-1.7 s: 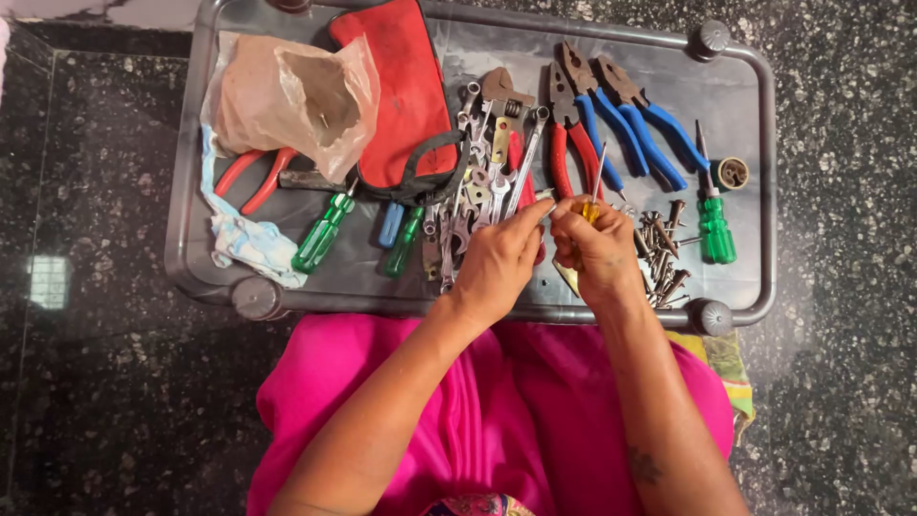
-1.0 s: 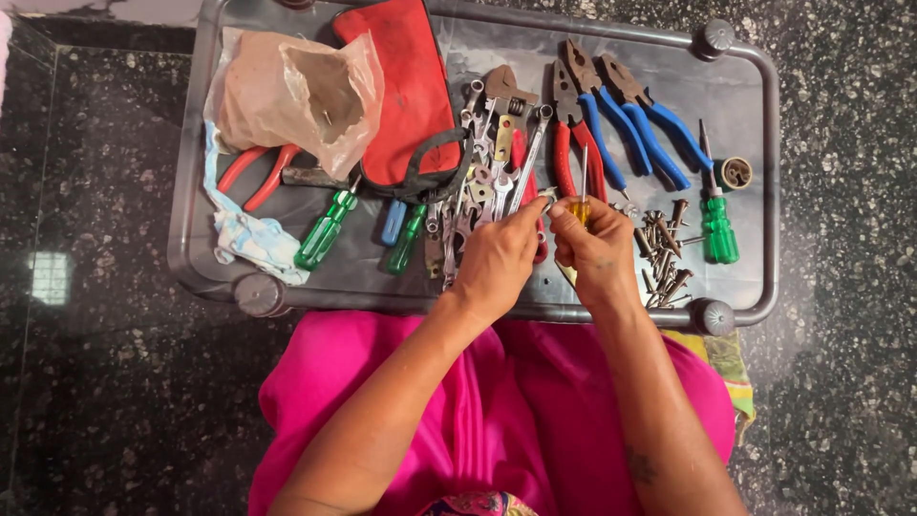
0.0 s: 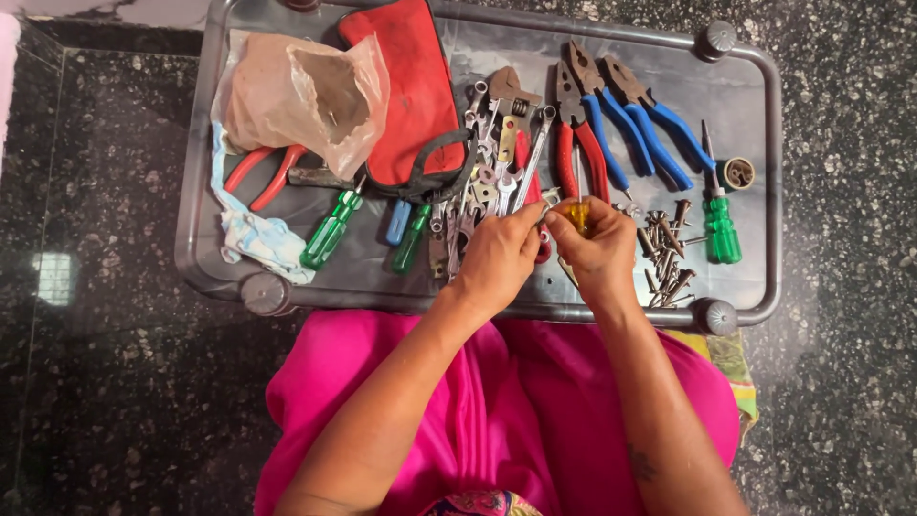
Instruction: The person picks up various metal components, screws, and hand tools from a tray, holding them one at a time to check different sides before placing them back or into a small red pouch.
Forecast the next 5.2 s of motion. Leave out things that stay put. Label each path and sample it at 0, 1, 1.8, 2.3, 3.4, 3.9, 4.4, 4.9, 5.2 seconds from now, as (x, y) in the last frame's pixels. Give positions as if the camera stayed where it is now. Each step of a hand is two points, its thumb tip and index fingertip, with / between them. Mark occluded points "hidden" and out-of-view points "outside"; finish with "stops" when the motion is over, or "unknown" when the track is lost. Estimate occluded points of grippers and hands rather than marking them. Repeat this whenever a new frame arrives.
yellow-handled screwdriver: (579, 209) (634, 241) stops
flat silver plate with holes: (542, 215) (488, 204) (497, 252) (522, 292) (548, 229) (556, 231) (549, 219) stops
silver U-shaped clamp: hidden hidden hidden (590, 231) (569, 233) (569, 227) (560, 219) (574, 225) (569, 226)
small dark screw: (545, 221) (556, 282) stops
left hand: (539, 225)/(547, 208) (488, 214)/(498, 204) (496, 266)/(495, 260) (505, 293)/(512, 289) (538, 222)/(552, 202) (544, 222)/(551, 207) (544, 227)/(549, 196) (542, 220)/(558, 195) (541, 220)/(558, 199)
right hand: (550, 215)/(554, 216) (567, 273)/(571, 254) (593, 234)/(596, 219) (602, 239)/(598, 223) (579, 254)/(582, 223) (592, 240)/(582, 219) (557, 236)/(566, 212) (570, 244)/(583, 210) (566, 243)/(585, 208)

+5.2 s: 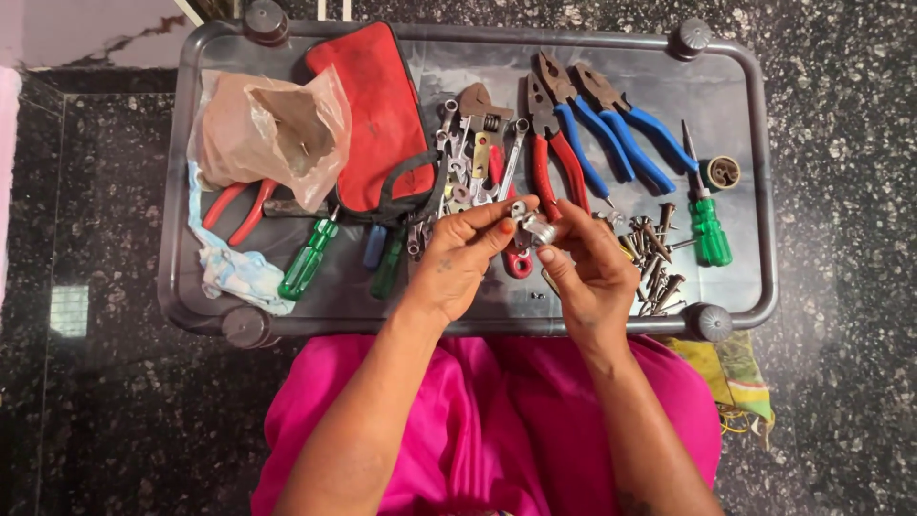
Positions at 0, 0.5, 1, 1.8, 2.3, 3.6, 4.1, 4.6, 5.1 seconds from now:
silver U-shaped clamp: (540, 229) (543, 229) (536, 229) (535, 230) (539, 231) (534, 240) (529, 239) (514, 236) (509, 231)
left hand: (514, 225)/(530, 203) (511, 223)/(528, 199) (520, 227)/(536, 205) (522, 235)/(538, 213) (525, 236)/(541, 215) (521, 240)/(528, 253) (525, 247)/(536, 246) (515, 248)/(524, 225) (511, 240)/(519, 227)
right hand: (539, 247)/(555, 210) (544, 248)/(561, 225) (535, 245)/(551, 224) (530, 247)/(550, 230) (534, 249)/(555, 234) (521, 253)/(541, 229) (523, 256)/(540, 226) (631, 229)/(637, 218) (609, 264)/(608, 254)

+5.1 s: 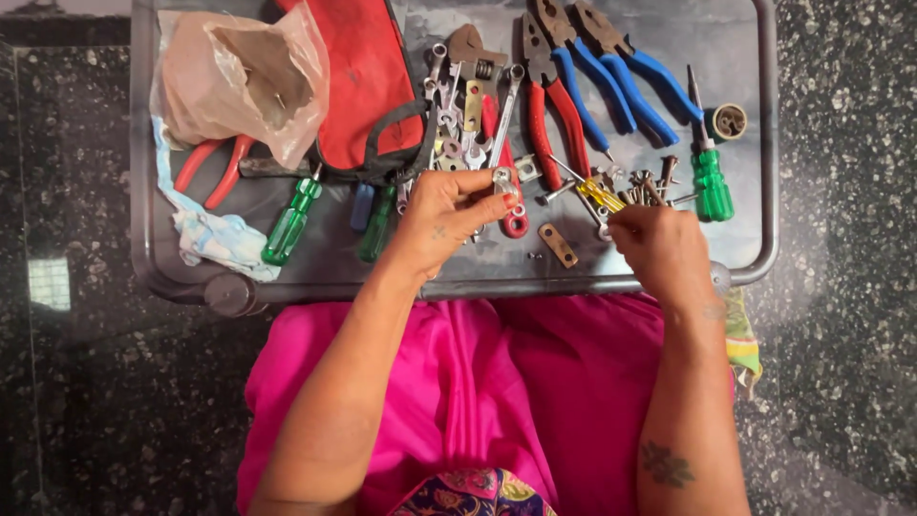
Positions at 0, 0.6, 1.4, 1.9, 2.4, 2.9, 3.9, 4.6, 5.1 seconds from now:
flat silver plate with holes: (506, 188) (510, 188) (516, 182) (519, 227) (525, 246) (551, 206) (547, 188) (542, 187) (529, 181)
silver U-shaped clamp: (510, 192) (510, 190) (513, 185) (498, 231) (505, 249) (538, 212) (542, 192) (539, 190) (529, 184)
small dark screw: (536, 255) (534, 250) (536, 206) (584, 254) (563, 260) (565, 226) hidden hidden hidden
left hand: (512, 202)/(521, 188) (511, 206)/(523, 173) (495, 185)/(519, 166) (474, 241)/(527, 210) (498, 258)/(530, 234) (524, 225)/(549, 188) (532, 200)/(551, 175) (530, 196)/(546, 172) (517, 186)/(537, 172)
right hand: (614, 227)/(612, 217) (542, 258)/(544, 250) (544, 200)/(544, 191) (564, 271)/(571, 260) (546, 275)/(561, 266) (569, 227)/(579, 210) (567, 195)/(555, 198) (572, 180)/(543, 204) (553, 193)/(540, 194)

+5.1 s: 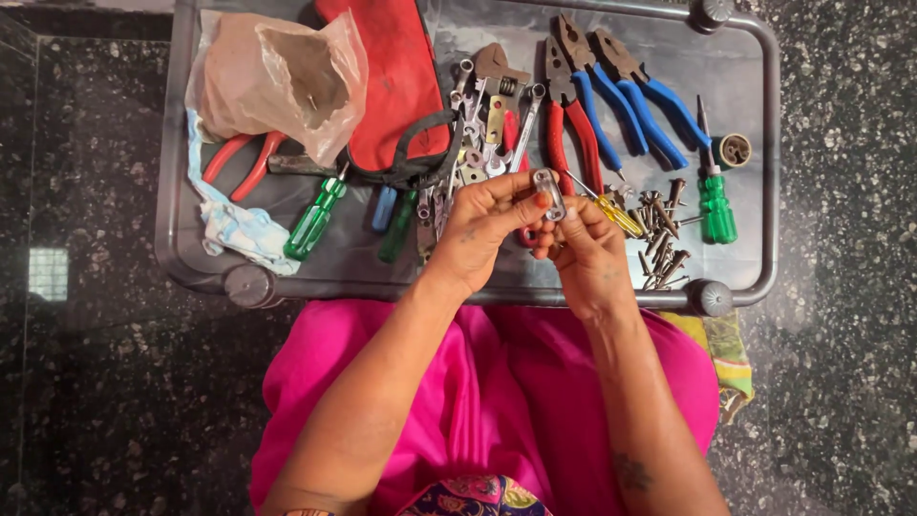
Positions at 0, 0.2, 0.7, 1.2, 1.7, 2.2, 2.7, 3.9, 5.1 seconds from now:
silver U-shaped clamp: (549, 198) (548, 191) (549, 192) (548, 191) (557, 204) (567, 210) (565, 211) (540, 190) (550, 202)
left hand: (541, 200)/(558, 188) (544, 199)/(552, 180) (551, 200)/(552, 180) (552, 205)/(550, 171) (549, 208)/(558, 185) (547, 211)/(555, 192) (549, 215)/(554, 192) (535, 193)/(547, 174) (542, 222)/(558, 172)
right hand: (569, 209)/(556, 209) (568, 216)/(556, 213) (558, 218)/(554, 216) (562, 222)/(573, 199) (561, 223)/(572, 187) (568, 225)/(573, 200) (564, 224)/(569, 214) (586, 215)/(587, 205) (581, 209)/(582, 204)

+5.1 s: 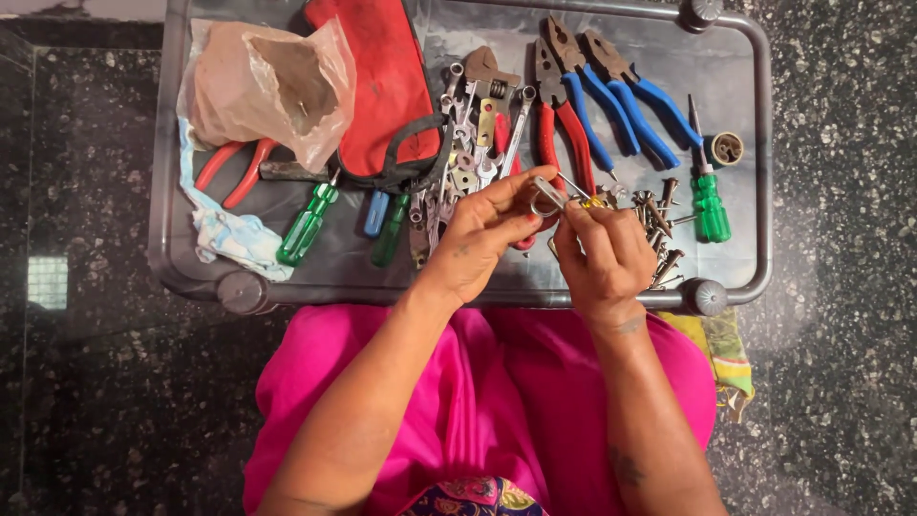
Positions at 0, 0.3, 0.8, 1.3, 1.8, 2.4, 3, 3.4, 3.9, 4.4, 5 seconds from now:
flat silver plate with holes: (552, 193) (543, 198) (520, 194) (518, 191) (523, 192) (521, 190) (521, 191) (525, 191) (529, 194) (529, 199) (536, 201)
silver U-shaped clamp: (543, 204) (537, 204) (515, 196) (511, 194) (514, 196) (511, 193) (511, 192) (513, 195) (517, 201) (518, 205) (523, 206)
small dark screw: (566, 206) (555, 212) (550, 212) (546, 211) (541, 211) (545, 211) (541, 213) (536, 210) (537, 213) (537, 219) (545, 219)
left hand: (535, 223)/(550, 173) (531, 208)/(544, 166) (520, 192)/(533, 167) (520, 197)/(528, 171) (523, 195)/(528, 171) (521, 192)/(526, 168) (522, 191)/(528, 165) (528, 199)/(535, 170) (532, 206)/(538, 178) (536, 208)/(540, 183) (540, 210)/(545, 189)
right hand: (573, 210)/(574, 205) (566, 211)/(563, 211) (576, 215)/(581, 205) (550, 217)/(549, 209) (549, 214)/(547, 207) (557, 208)/(554, 201) (555, 213)/(554, 204) (542, 218)/(549, 208) (541, 218)/(546, 208) (546, 223)/(549, 213) (556, 222)/(555, 208)

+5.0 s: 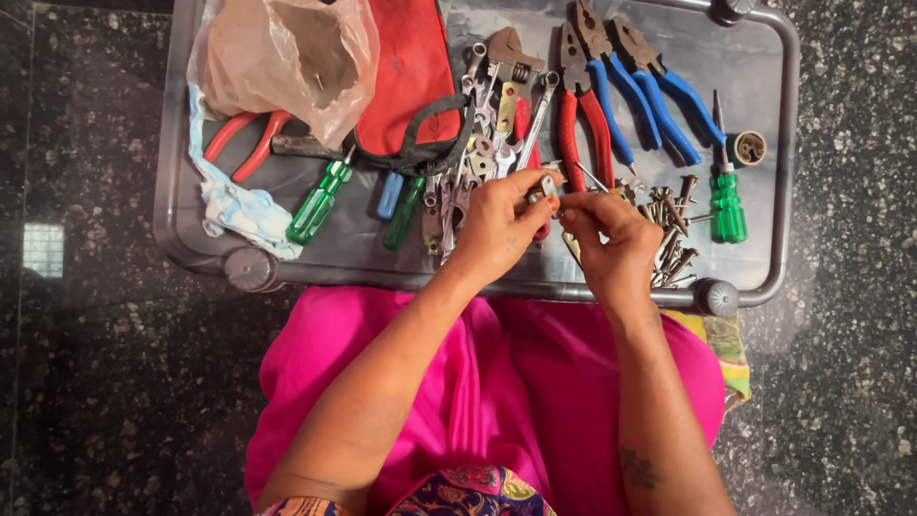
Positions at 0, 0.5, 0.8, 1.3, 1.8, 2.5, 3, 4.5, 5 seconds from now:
left hand: (554, 202)/(560, 179) (552, 193)/(557, 169) (551, 192)/(557, 168) (550, 189)/(556, 157) (553, 194)/(565, 166) (551, 202)/(561, 168) (547, 199)/(554, 174) (545, 201)/(550, 182) (546, 202)/(550, 185)
right hand: (570, 214)/(569, 200) (575, 211)/(577, 198) (573, 209)/(573, 200) (575, 209)/(571, 202) (572, 208)/(568, 202) (564, 210)/(567, 201) (559, 212)/(562, 202) (554, 202)/(563, 200) (555, 205)/(562, 200)

